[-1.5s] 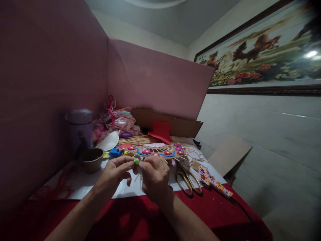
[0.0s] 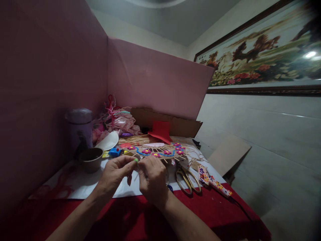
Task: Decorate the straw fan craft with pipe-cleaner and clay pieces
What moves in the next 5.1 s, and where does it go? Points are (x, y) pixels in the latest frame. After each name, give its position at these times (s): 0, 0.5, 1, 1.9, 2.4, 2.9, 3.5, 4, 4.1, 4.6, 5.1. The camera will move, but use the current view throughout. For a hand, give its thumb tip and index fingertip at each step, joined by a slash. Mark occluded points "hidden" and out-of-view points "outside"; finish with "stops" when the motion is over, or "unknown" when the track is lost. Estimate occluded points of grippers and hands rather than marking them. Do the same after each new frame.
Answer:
small green craft piece: (136, 160) (135, 161) (136, 160) (135, 163) (134, 165) (135, 168) (136, 168) (135, 167) (135, 168) (133, 164) (134, 164)
left hand: (139, 162)/(138, 163) (138, 161)/(136, 164) (137, 160)/(138, 160) (136, 162)/(135, 164) (136, 163)/(133, 166) (139, 169)/(133, 172) (139, 167)/(136, 167) (139, 170)/(135, 163) (138, 170)/(135, 163) (135, 166)/(131, 160) (135, 165)/(133, 159)
right hand: (141, 166)/(139, 169) (140, 168)/(138, 172) (141, 165)/(139, 168) (142, 165)/(139, 169) (143, 168)/(136, 167) (141, 167)/(137, 171) (140, 165)/(137, 169) (141, 167)/(136, 169) (140, 168)/(135, 172) (138, 167)/(132, 172) (139, 169)/(135, 171)

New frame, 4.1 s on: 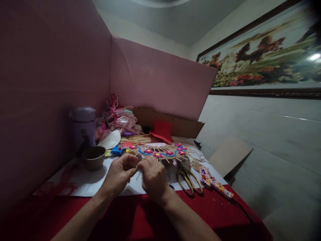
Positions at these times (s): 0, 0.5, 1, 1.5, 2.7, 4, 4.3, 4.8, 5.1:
small green craft piece: (137, 167) (136, 163) (137, 163) (137, 164) (141, 166) (143, 163) (142, 162) stops
left hand: (141, 169)/(138, 162) (138, 165)/(134, 159) (139, 164)/(136, 158) (140, 165)/(137, 160) (140, 170)/(138, 166) (143, 167)/(142, 164) (143, 165)/(141, 162) (142, 162)/(142, 165) (142, 162)/(141, 165)
right hand: (142, 167)/(138, 171) (141, 166)/(135, 171) (142, 168)/(137, 170) (143, 166)/(141, 170) (137, 165)/(141, 167) stops

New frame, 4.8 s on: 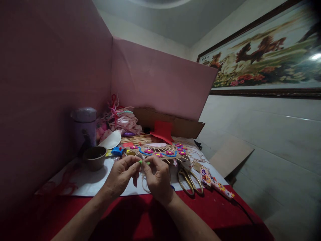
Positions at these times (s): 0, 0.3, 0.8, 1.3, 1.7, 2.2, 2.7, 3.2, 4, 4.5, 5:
left hand: (142, 162)/(142, 165) (142, 162)/(141, 165) (141, 160)/(141, 165) (143, 166)/(142, 172) (138, 160)/(137, 165) (141, 164)/(136, 168) (141, 163)/(139, 167) (141, 162)/(140, 167) (141, 167)/(140, 171) (139, 165)/(138, 169) (139, 162)/(142, 164)

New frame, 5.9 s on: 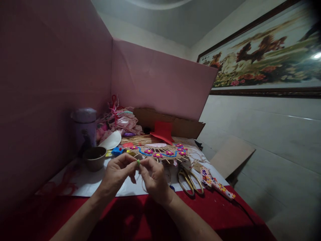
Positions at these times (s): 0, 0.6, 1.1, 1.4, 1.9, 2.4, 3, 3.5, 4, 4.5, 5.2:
left hand: (140, 162)/(137, 164) (144, 164)/(142, 170) (141, 162)/(140, 170) (142, 166)/(142, 171) (139, 165)/(142, 163) (137, 166)/(141, 168) (137, 166)/(140, 168) (137, 166)/(141, 168) (136, 167)/(142, 168) (138, 167)/(141, 165) (142, 162)/(141, 167)
right hand: (140, 167)/(138, 168) (142, 159)/(142, 164) (142, 161)/(143, 164) (142, 161)/(143, 164) (145, 164)/(142, 163) (144, 166)/(139, 167) (144, 166)/(141, 166) (143, 168)/(139, 169) (143, 168)/(139, 169) (144, 166)/(141, 169) (141, 162)/(142, 164)

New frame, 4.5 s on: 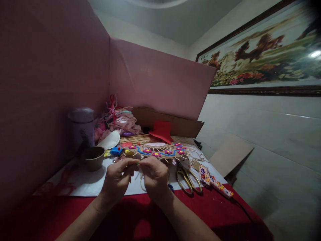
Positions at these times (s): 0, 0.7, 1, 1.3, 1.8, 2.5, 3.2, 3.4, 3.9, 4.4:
small green craft piece: (137, 164) (138, 163) (137, 162) (136, 162) hidden hidden (141, 166) (143, 168) hidden hidden
floral-patterned hot glue gun: (212, 180) (212, 180) (212, 180) (212, 180) (212, 180) (212, 180) (208, 175) (208, 174) (213, 170) (213, 167)
left hand: (137, 167)/(140, 164) (140, 161)/(139, 166) (138, 160)/(133, 168) (137, 159)/(133, 168) (138, 164)/(131, 172) (137, 160)/(134, 164) (144, 165)/(142, 167) (145, 166)/(143, 168) (151, 170)/(145, 177) (168, 189)/(165, 193)
right hand: (142, 165)/(139, 168) (140, 161)/(141, 164) (138, 163)/(138, 161) (138, 164)/(136, 163) (137, 167)/(135, 169) (164, 164)/(166, 168) (210, 184)/(209, 174) (210, 184)/(209, 174) (216, 176)/(212, 168) (223, 176)/(213, 170)

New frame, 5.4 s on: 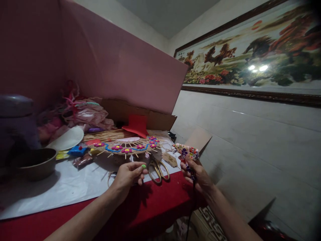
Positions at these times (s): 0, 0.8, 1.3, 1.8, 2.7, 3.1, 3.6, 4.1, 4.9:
floral-patterned hot glue gun: (187, 154) (166, 172) (168, 166) (174, 167) (166, 179) stops
left hand: (148, 167)/(147, 166) (148, 168)/(144, 167) (146, 172)/(145, 169) (133, 168)/(138, 167) (146, 167)/(146, 163) (147, 167)/(146, 169) (147, 167)/(147, 166) stops
right hand: (187, 158)/(184, 161) (164, 181)/(168, 188) (162, 175)/(159, 171) (167, 173)/(165, 171) (159, 189)/(157, 176) (157, 187)/(155, 178) (159, 184)/(160, 192) (158, 186)/(154, 183) (159, 185)/(154, 179)

